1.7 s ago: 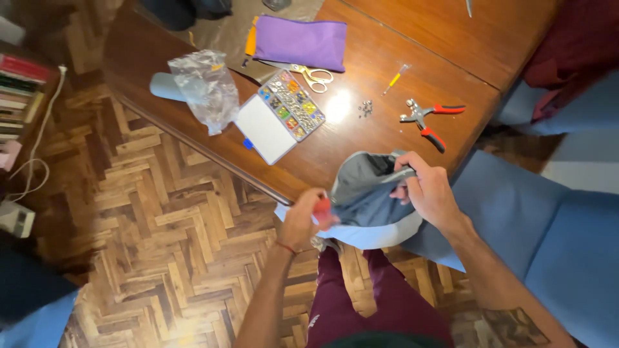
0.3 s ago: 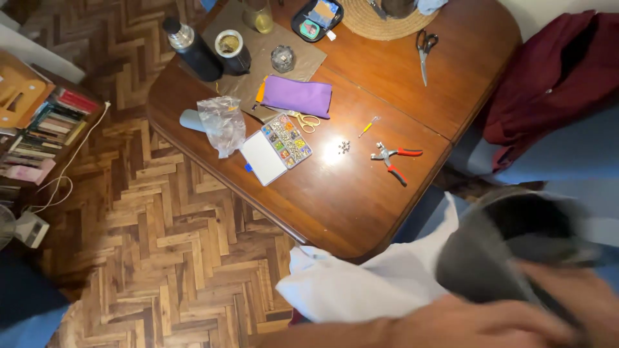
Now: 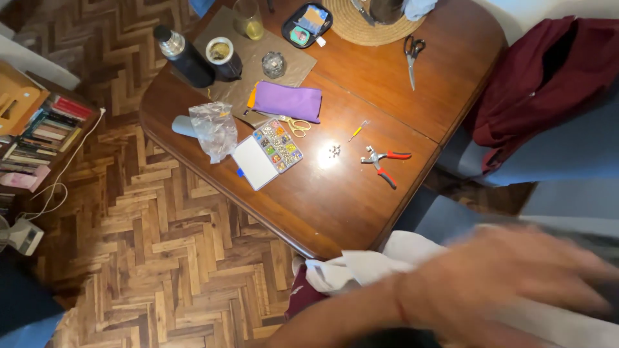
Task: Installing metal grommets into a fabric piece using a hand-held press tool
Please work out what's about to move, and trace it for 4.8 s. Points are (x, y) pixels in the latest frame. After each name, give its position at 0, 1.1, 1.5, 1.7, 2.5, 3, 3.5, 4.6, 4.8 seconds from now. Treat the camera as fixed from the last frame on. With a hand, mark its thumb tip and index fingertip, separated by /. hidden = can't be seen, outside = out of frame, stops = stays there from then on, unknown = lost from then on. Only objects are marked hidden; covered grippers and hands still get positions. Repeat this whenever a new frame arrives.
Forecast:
red-handled snap pliers: (381, 162) (381, 162) (381, 162) (381, 162) hidden hidden (381, 191) (379, 224) (376, 220)
left hand: (522, 272)/(515, 233) (315, 178)/(325, 168) (290, 186)/(297, 177) (288, 184)/(292, 179) (316, 127)/(307, 115) (321, 163)/(321, 165) (302, 158)/(300, 152) (333, 196)/(344, 186) (304, 193)/(309, 187)

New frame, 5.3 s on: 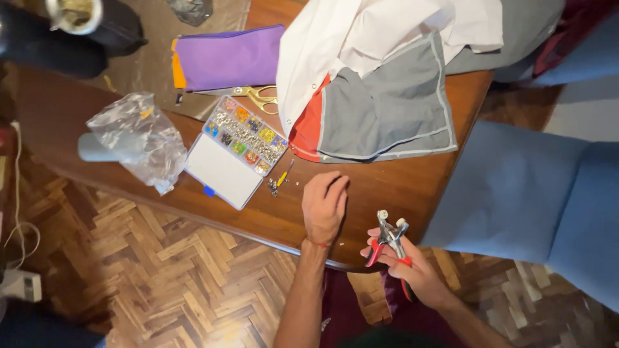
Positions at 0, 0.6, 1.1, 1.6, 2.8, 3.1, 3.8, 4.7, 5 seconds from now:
white, grey and red garment: (382, 68) (371, 83) (366, 89) (366, 87) (364, 87) (366, 90) (370, 87) (367, 85) (360, 88)
red-handled snap pliers: (391, 244) (369, 209) (370, 208) (380, 208) (430, 189) (430, 195) (406, 213) (363, 203) (360, 200)
left hand: (342, 186)/(344, 177) (344, 177)/(349, 151) (347, 173)/(345, 168) (328, 183)/(329, 176) (327, 175)/(321, 162) (324, 176)/(312, 156) (355, 185)/(360, 180) (347, 159)/(344, 160) (348, 167)/(344, 171)
right hand: (391, 268)/(373, 235) (366, 210)/(357, 202) (364, 208)/(359, 204) (372, 213)/(367, 206) (418, 194)/(416, 180) (427, 196)/(418, 190) (401, 219)/(390, 207) (366, 199)/(351, 204) (359, 195)/(348, 204)

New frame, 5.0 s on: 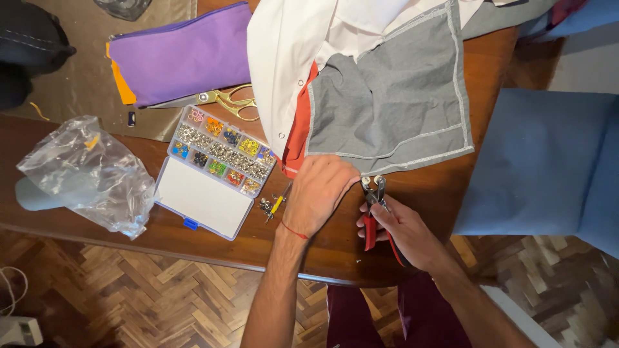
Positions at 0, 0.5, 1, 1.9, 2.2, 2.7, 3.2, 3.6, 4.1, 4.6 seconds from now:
white, grey and red garment: (368, 72) (354, 77) (343, 75) (372, 69) (450, 52) stops
red-handled snap pliers: (377, 210) (371, 209) (371, 208) (379, 206) (385, 208) (387, 218) (386, 216) (379, 209) (378, 205) (380, 210)
left hand: (359, 175)/(354, 178) (356, 184)/(356, 183) (349, 186)/(354, 185) (356, 200)/(352, 192) (385, 254)/(391, 264) (399, 262)/(398, 268) (395, 264)/(396, 276) (390, 251)/(392, 261) (390, 248)/(390, 264) (395, 251)/(392, 263)
right hand: (375, 205)/(362, 214) (361, 203)/(365, 222) (355, 212)/(365, 223) (358, 209)/(374, 225) (367, 206)/(385, 226) (373, 209)/(384, 230) (351, 212)/(378, 236) (357, 211)/(374, 225) (358, 203)/(374, 220) (355, 209)/(374, 224)

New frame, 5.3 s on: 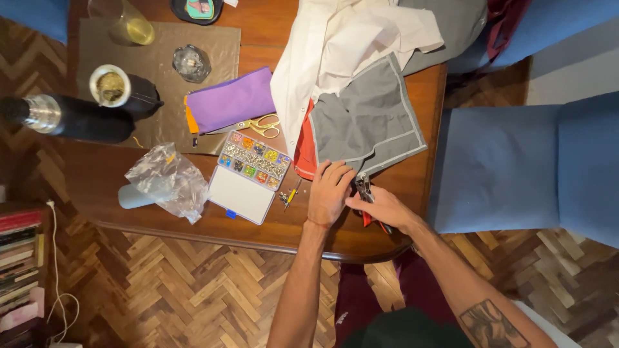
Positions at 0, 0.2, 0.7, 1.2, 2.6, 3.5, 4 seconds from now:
white, grey and red garment: (363, 79) (353, 81) (332, 102) (333, 103) (336, 96) (342, 94) (345, 94)
left hand: (350, 183)/(354, 170) (351, 178)/(353, 174) (349, 184)/(351, 183) (350, 184)/(350, 181) (337, 166)/(338, 172) (335, 177)/(333, 170) (294, 174)/(311, 154)
right hand: (346, 200)/(355, 203) (357, 219)/(356, 198) (360, 224)/(354, 182) (368, 224)/(356, 201) (382, 157)/(376, 157) (385, 167)/(385, 162) (408, 146)/(397, 148)

